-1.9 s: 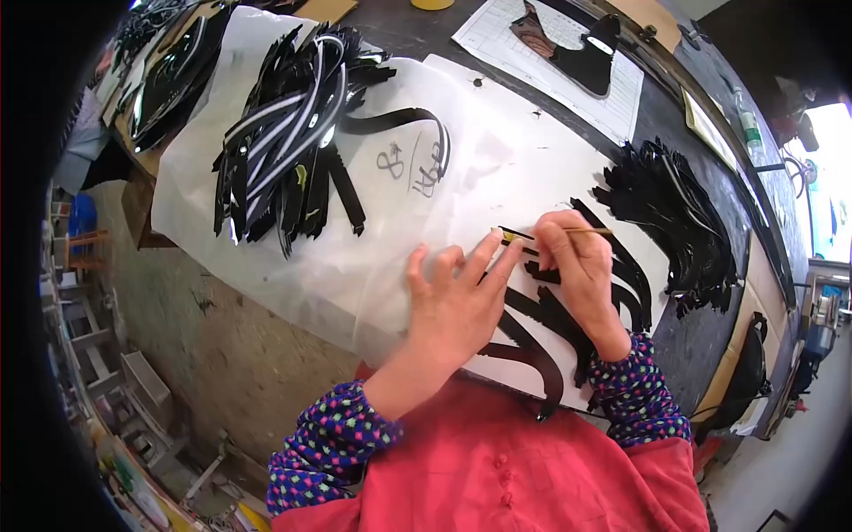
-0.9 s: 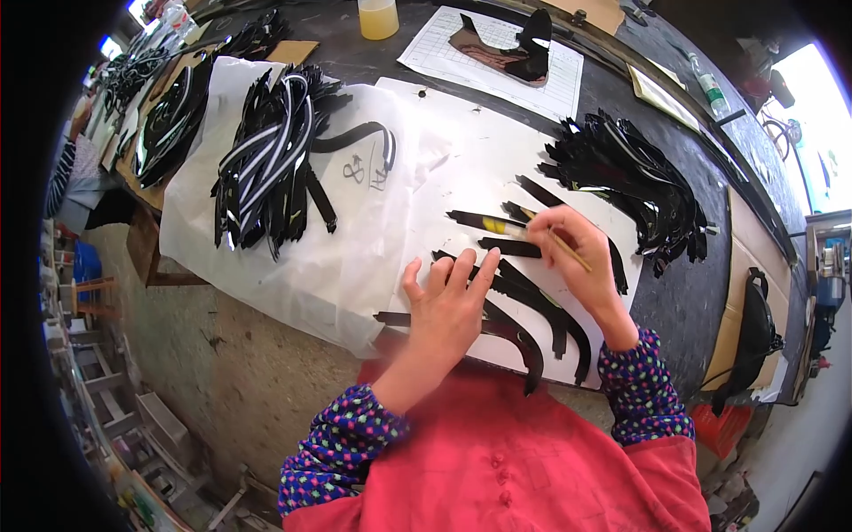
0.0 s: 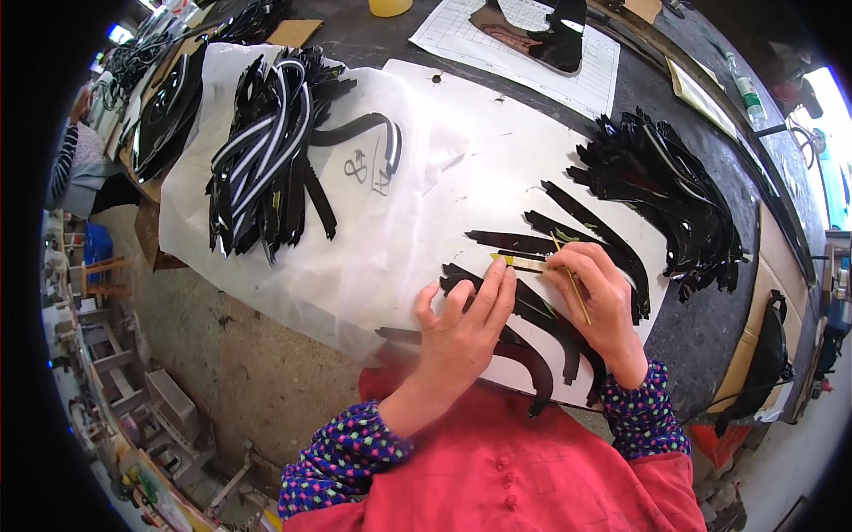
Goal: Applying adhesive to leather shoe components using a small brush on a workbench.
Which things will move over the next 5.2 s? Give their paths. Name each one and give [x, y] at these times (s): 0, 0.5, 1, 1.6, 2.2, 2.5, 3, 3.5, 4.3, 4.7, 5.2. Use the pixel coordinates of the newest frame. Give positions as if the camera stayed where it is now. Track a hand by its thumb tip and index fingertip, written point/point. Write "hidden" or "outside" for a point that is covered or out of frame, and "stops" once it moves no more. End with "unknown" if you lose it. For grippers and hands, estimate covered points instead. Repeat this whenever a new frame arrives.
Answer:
thin golden brush stick: [572, 282] [573, 282] [571, 286] [579, 285] [564, 251] [559, 256] [564, 251] [546, 245] [568, 323] [565, 325] [562, 328]
yellow and white template strip: [522, 263] [522, 263] [522, 265] [525, 263] [510, 256] [512, 257] [515, 257] [520, 252] [530, 293] stops
left hand: [485, 305]/[500, 274] [480, 306]/[504, 273] [477, 306]/[505, 271] [476, 304]/[511, 264] [483, 300]/[514, 261] [485, 300]/[513, 263] [486, 300]/[514, 265] [471, 303]/[509, 270] [478, 331]/[508, 306] [492, 327]/[508, 313] [490, 328]/[510, 312]
right hand: [556, 271]/[555, 258] [557, 270]/[555, 258] [558, 271]/[554, 262] [567, 269]/[562, 258] [529, 244]/[523, 249] [523, 249]/[522, 249] [526, 251]/[522, 253] [544, 264]/[540, 252] [552, 306]/[551, 300] stops

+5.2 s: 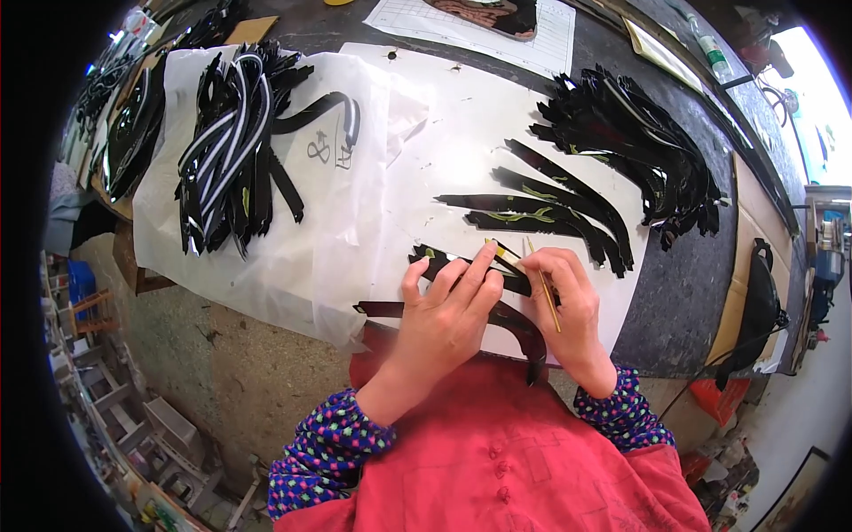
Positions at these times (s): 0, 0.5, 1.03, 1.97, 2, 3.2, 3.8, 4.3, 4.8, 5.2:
thin golden brush stick: [545, 287] [553, 303] [563, 303] [557, 259] [555, 261] [521, 276] [507, 275] [492, 274] stops
yellow and white template strip: [509, 257] [514, 261] [518, 263] [505, 252] [504, 252] [473, 249] [457, 255] stops
left hand: [471, 297]/[489, 278] [468, 295]/[493, 258] [464, 298]/[505, 259] [482, 298]/[505, 263] [482, 298]/[504, 264] [445, 302]/[460, 268] [442, 300]/[447, 266] stops
right hand: [530, 273]/[528, 261] [543, 289]/[542, 273] [553, 289]/[551, 271] [516, 250]/[511, 251] [515, 250]/[510, 250] [497, 258]/[494, 247] [484, 258]/[482, 246] [477, 260]/[470, 246] stops

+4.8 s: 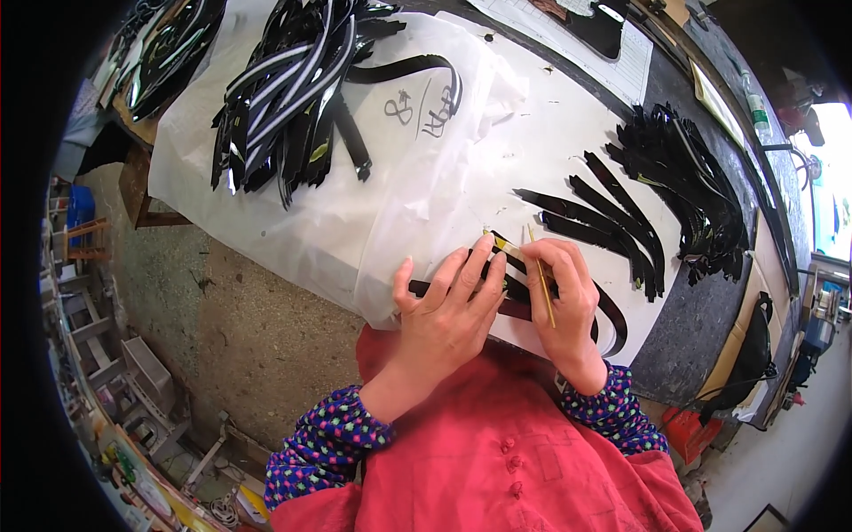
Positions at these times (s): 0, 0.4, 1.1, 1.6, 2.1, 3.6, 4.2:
thin golden brush stick: [543, 279] [543, 282] [560, 303] [558, 303] [561, 267] [563, 282] [524, 292]
yellow and white template strip: [510, 249] [510, 249] [515, 254] [516, 254] [506, 246] [529, 236] [491, 261]
left hand: [489, 294]/[496, 258] [488, 296]/[497, 258] [486, 290]/[494, 253] [485, 288]/[506, 252] [487, 290]/[505, 255] [470, 301]/[480, 267] [457, 305]/[478, 272]
right hand: [530, 263]/[531, 246] [532, 265]/[530, 249] [547, 285]/[548, 271] [547, 286]/[545, 272] [524, 252]/[516, 245] [548, 259]/[550, 248] [510, 274]/[508, 262]

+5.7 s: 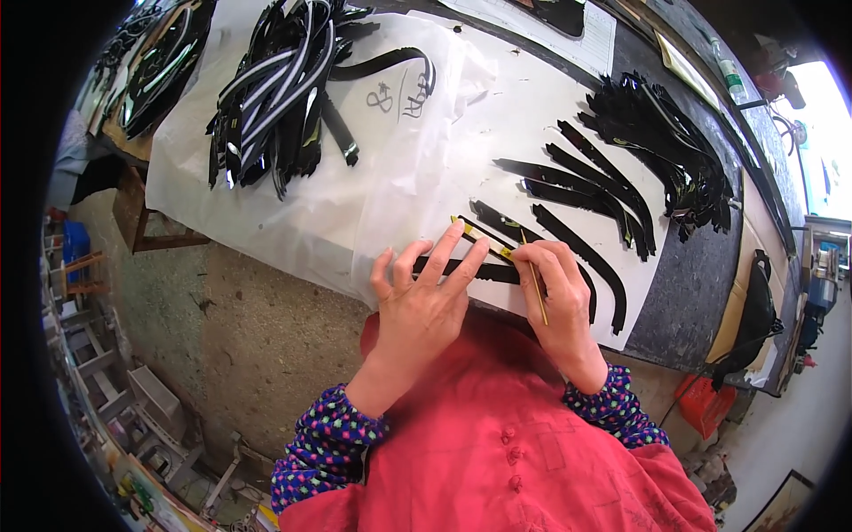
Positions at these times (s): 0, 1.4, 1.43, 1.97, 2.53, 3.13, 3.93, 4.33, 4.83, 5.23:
thin golden brush stick: [535, 282] [534, 239] [535, 242] [530, 254] [541, 263] [549, 273] [512, 276] [510, 277] [518, 278] [520, 282]
yellow and white template strip: [487, 239] [485, 235] [488, 236] [495, 218] [495, 238] [498, 252] [466, 258] [471, 258] stops
left hand: [451, 283]/[482, 243] [461, 279]/[483, 245] [460, 278]/[483, 245] [462, 304]/[464, 268] [510, 311]/[510, 267] [482, 309]/[480, 274] [456, 307]/[452, 269] stops
right hand: [522, 263]/[521, 251] [494, 232]/[495, 227] [497, 233]/[498, 227] [520, 233]/[518, 222] [522, 248]/[518, 240] [528, 262]/[526, 254] [495, 260]/[489, 252] [495, 261]/[487, 253] [505, 267]/[499, 256] [511, 273]/[503, 260]

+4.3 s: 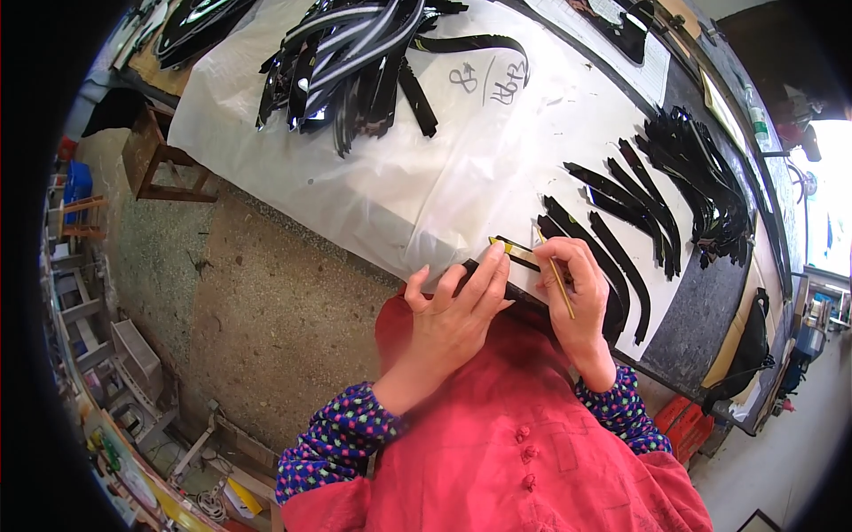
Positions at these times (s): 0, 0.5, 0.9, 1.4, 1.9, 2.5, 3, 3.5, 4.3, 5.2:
thin golden brush stick: [558, 277] [564, 278] [564, 283] [561, 286] [563, 285] [561, 285] [560, 287] [584, 287] [556, 257] hidden
left hand: [496, 298]/[501, 259] [495, 300]/[500, 263] [494, 302]/[499, 260] [493, 301]/[501, 261] [488, 299]/[500, 261] [489, 296]/[500, 258] [489, 296]/[507, 258] [478, 291]/[507, 258] [471, 290]/[510, 257] [462, 274]/[479, 242]
right hand: [544, 259]/[540, 250] [552, 266]/[550, 255] [555, 273]/[552, 259] [551, 274]/[549, 262] [554, 275]/[552, 261] [552, 276]/[551, 260] [553, 277]/[550, 262] [551, 270]/[550, 263] [518, 248]/[517, 243] [521, 266]/[523, 250]

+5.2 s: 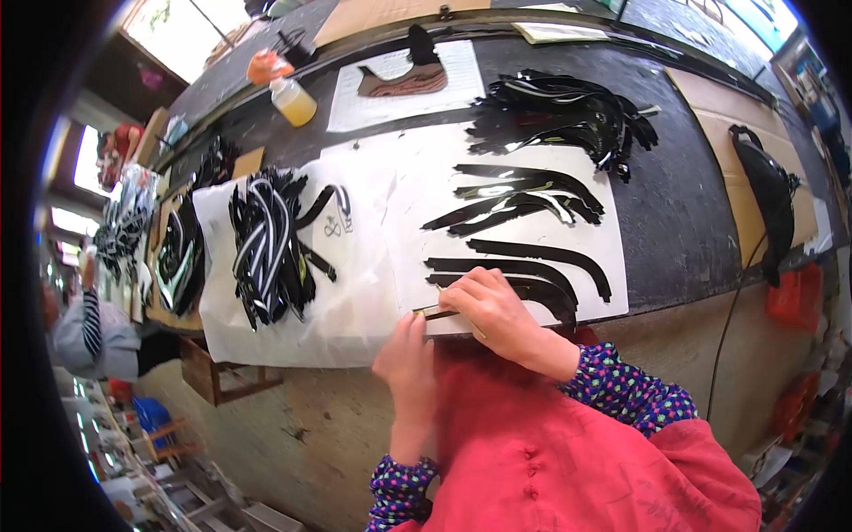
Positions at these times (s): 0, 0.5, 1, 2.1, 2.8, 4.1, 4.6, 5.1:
yellow and white template strip: [434, 311] [597, 224] [662, 246] stops
curved black leather strip: [502, 303] [502, 303] [502, 303] [504, 274] hidden hidden hidden hidden
curved black leather strip: [552, 254] [552, 254] [552, 263] [521, 258] hidden hidden hidden hidden
bunch of curved black leather strips: [522, 197] [522, 197] [522, 197] [522, 197] [558, 198] hidden hidden hidden
bundle of black strips with grey stripes: [265, 243] [265, 243] [265, 243] [265, 243] [265, 243] [235, 235] [152, 306] [131, 250]
left hand: [429, 343]/[422, 316] [506, 307]/[507, 269] [513, 262]/[513, 246] [482, 277]/[489, 249] [523, 212]/[528, 181] [228, 224]/[222, 217] [132, 316]/[126, 315] [132, 211]/[121, 202]
right hand: [459, 314]/[447, 303] [619, 232]/[618, 229] [589, 282]/[594, 269] [553, 275]/[563, 251] [580, 226]/[598, 203] [270, 254]/[260, 231] [278, 259]/[269, 241] [284, 200]/[278, 193]

